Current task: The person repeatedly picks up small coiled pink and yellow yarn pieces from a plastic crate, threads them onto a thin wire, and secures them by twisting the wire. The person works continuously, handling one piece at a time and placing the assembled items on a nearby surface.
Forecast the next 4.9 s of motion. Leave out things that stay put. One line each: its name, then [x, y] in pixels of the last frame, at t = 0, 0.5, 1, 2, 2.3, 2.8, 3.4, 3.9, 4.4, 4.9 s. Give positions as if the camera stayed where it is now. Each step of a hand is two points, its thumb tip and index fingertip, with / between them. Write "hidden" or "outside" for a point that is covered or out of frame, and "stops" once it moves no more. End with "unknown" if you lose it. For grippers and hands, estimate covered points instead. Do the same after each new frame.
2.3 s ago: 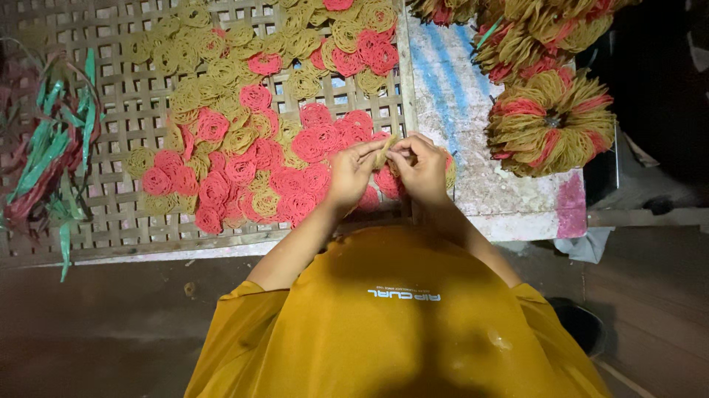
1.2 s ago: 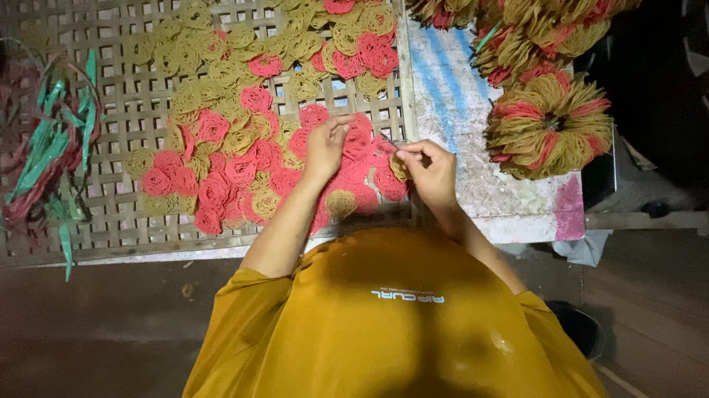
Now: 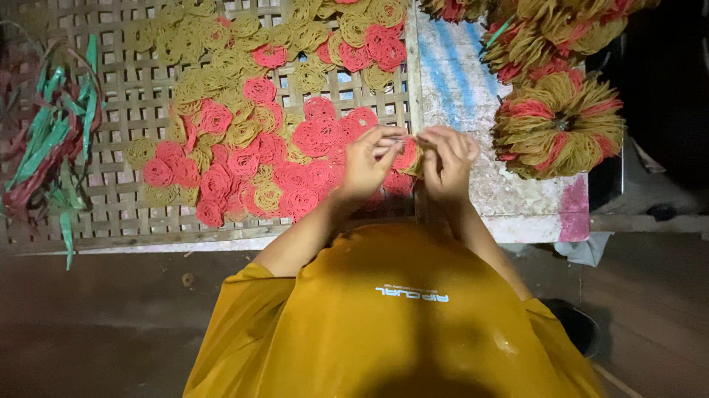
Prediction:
dark wire strung with coils: [414, 157] [413, 155] [410, 158] [409, 161] [410, 161] [411, 162] [414, 163] [420, 161] [425, 174] [419, 175]
pink coil: [314, 137] [319, 130] [368, 137] [376, 141] [377, 141] [387, 151] [395, 159] [404, 159] [400, 164] [397, 169]
left hand: [401, 142]/[405, 130] [320, 141]/[302, 112] [348, 132]/[360, 117] [361, 134]/[377, 118] [363, 136]/[380, 119] [375, 147]/[394, 133] [388, 151]/[394, 146] [380, 138]/[382, 139] [384, 170]/[395, 167] [386, 157]/[393, 153]
right hand: [431, 155]/[424, 141] [422, 146]/[421, 139] [400, 153]/[401, 148] [396, 156]/[398, 156] [397, 156]/[400, 156] [397, 154]/[400, 153] [403, 154]/[404, 142] [424, 162]/[419, 157] [395, 179]/[398, 172] [451, 199]/[453, 202]

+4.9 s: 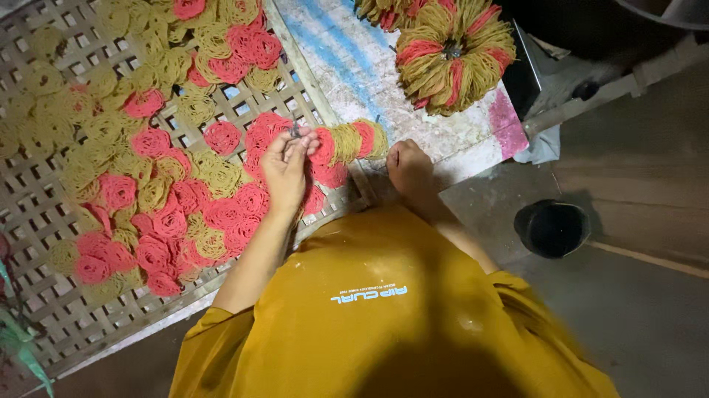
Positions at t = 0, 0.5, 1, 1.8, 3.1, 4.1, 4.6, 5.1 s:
dark wire strung with coils: [347, 143] [418, 143] [414, 132] [406, 124] [412, 120] [393, 121] [405, 119] [402, 120]
pink coil: [321, 146] [393, 135] [378, 131] [367, 129] [373, 124] [364, 125] [370, 118] [370, 124]
left hand: [305, 139]/[309, 133] [361, 101]/[376, 103] [309, 111]/[320, 108] [310, 144]/[312, 143] [311, 143]/[317, 144] [300, 136]/[300, 132] [179, 56]/outside [221, 112]/[218, 97]
right hand: [390, 151]/[393, 153] [461, 139]/[463, 140] [501, 95]/[493, 101] [318, 155]/[315, 144] [319, 153]/[313, 147] [326, 145]/[326, 142] [338, 134]/[337, 131] [324, 143]/[326, 141]

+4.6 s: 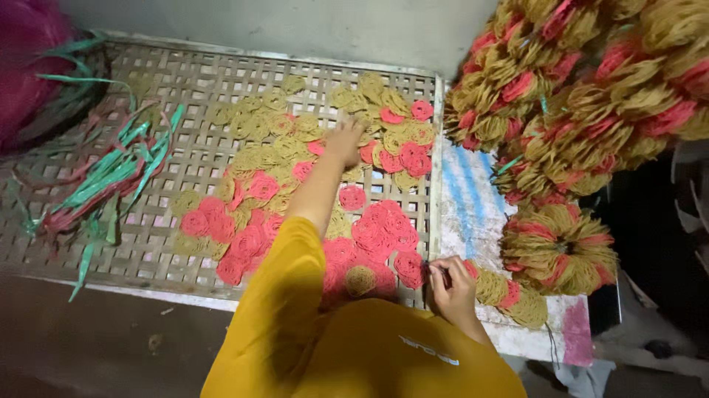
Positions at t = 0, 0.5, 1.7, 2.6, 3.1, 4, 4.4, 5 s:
yellow coil: hidden [368, 202] [405, 256] [436, 270] hidden hidden hidden hidden
yellow coil: hidden hidden hidden hidden hidden [413, 249] [436, 266] [443, 276]
left hand: [357, 149]/[372, 114] [359, 197]/[363, 186] [398, 258]/[408, 247] [413, 262]/[423, 256] [397, 236]/[396, 212] [403, 247]/[421, 239] [416, 255]/[427, 251] [383, 218]/[369, 188]
right hand: [434, 267]/[435, 264] [417, 265]/[420, 265] [409, 265]/[413, 262] [447, 275]/[446, 268] [438, 261]/[435, 258] [420, 258]/[422, 254] [453, 271]/[451, 263] [446, 261]/[445, 256]

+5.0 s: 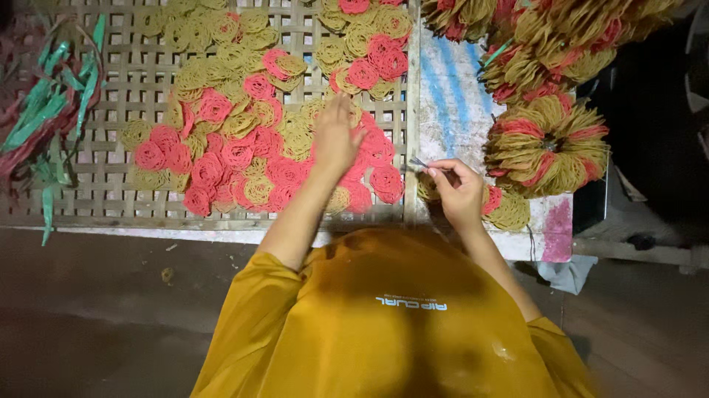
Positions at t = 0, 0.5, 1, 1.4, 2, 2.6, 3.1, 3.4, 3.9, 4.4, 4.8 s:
yellow coil: [348, 113] [383, 150] [400, 161] [406, 178] [424, 189] hidden hidden hidden hidden hidden hidden
yellow coil: hidden hidden hidden hidden [310, 113] [349, 133] [396, 160] [404, 168] [428, 188] [423, 185] hidden
left hand: [363, 129]/[343, 95] [369, 148]/[380, 140] [391, 165]/[399, 154] [399, 171]/[404, 165] [399, 160]/[409, 142] [343, 128]/[346, 114] [386, 159]/[397, 145] [392, 170]/[410, 156] [405, 163]/[411, 155] [314, 117]/[312, 104] [321, 138]/[320, 125]
right hand: [432, 170]/[430, 165] [412, 167]/[414, 165] [410, 169]/[415, 168] [422, 175]/[421, 165] [428, 168]/[427, 166] [413, 171]/[414, 167] [408, 176]/[412, 173] [407, 174]/[412, 173] [451, 188]/[441, 183] [433, 164]/[432, 160] [411, 171]/[411, 169]

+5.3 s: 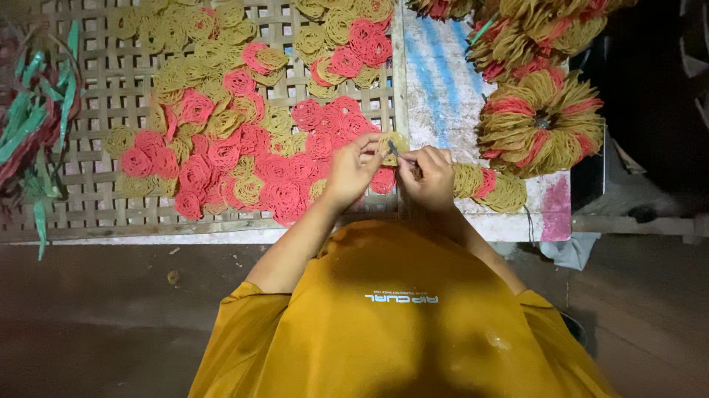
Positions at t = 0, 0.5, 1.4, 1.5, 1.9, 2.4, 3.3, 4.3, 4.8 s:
yellow coil: [391, 148] [404, 157] [418, 177] [417, 176] [417, 176] hidden hidden hidden hidden
yellow coil: hidden hidden hidden hidden hidden [381, 137] [420, 173] [410, 176] hidden
yellow coil: hidden hidden hidden hidden hidden hidden hidden [313, 107] [386, 147]
left hand: [385, 152]/[388, 137] [392, 158]/[399, 151] [415, 150]/[420, 145] [410, 139]/[414, 130] [326, 70]/[325, 63] [369, 139]/[378, 132] [399, 151]/[402, 146] [310, 109]/[304, 102] [381, 152]/[392, 135]
right hand: [401, 159]/[406, 159] [410, 162]/[414, 144] [428, 160]/[427, 153] [426, 157]/[425, 154] [423, 159]/[421, 155] [400, 151]/[401, 148] [443, 165]/[433, 156] [406, 158]/[406, 157] [398, 158]/[402, 157]

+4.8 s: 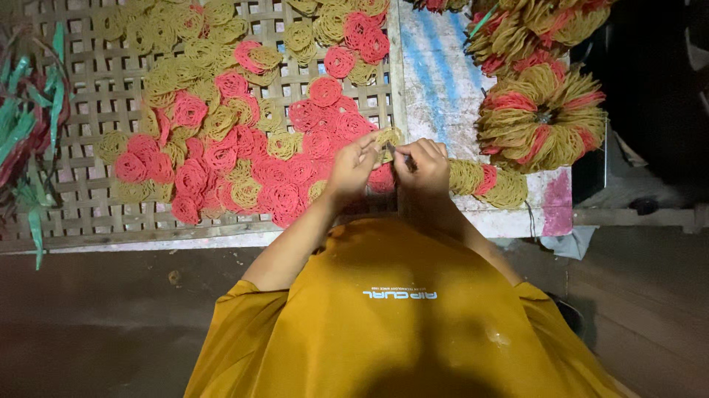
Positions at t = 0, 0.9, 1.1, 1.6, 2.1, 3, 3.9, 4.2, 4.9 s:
yellow coil: [384, 143] [413, 168] [411, 164] [407, 165] hidden hidden hidden hidden hidden
yellow coil: [285, 145] [285, 145] [285, 145] [289, 134] [384, 139] [415, 167] hidden hidden hidden
pink coil: hidden hidden hidden hidden hidden hidden [346, 126] [354, 131] [385, 142]
left hand: [379, 147]/[390, 130] [408, 149]/[412, 140] [360, 130]/[356, 106] [282, 128]/[280, 116] [374, 143]/[383, 131] [398, 152]/[405, 146] [334, 136]/[328, 114] [343, 137]/[339, 128] [373, 152]/[380, 145]
right hand: [397, 154]/[401, 152] [425, 154]/[425, 148] [422, 150]/[422, 147] [409, 148]/[407, 143] [397, 150]/[400, 147] [425, 162]/[426, 145] [392, 154]/[392, 150] [390, 152]/[392, 149] [388, 148]/[397, 129]

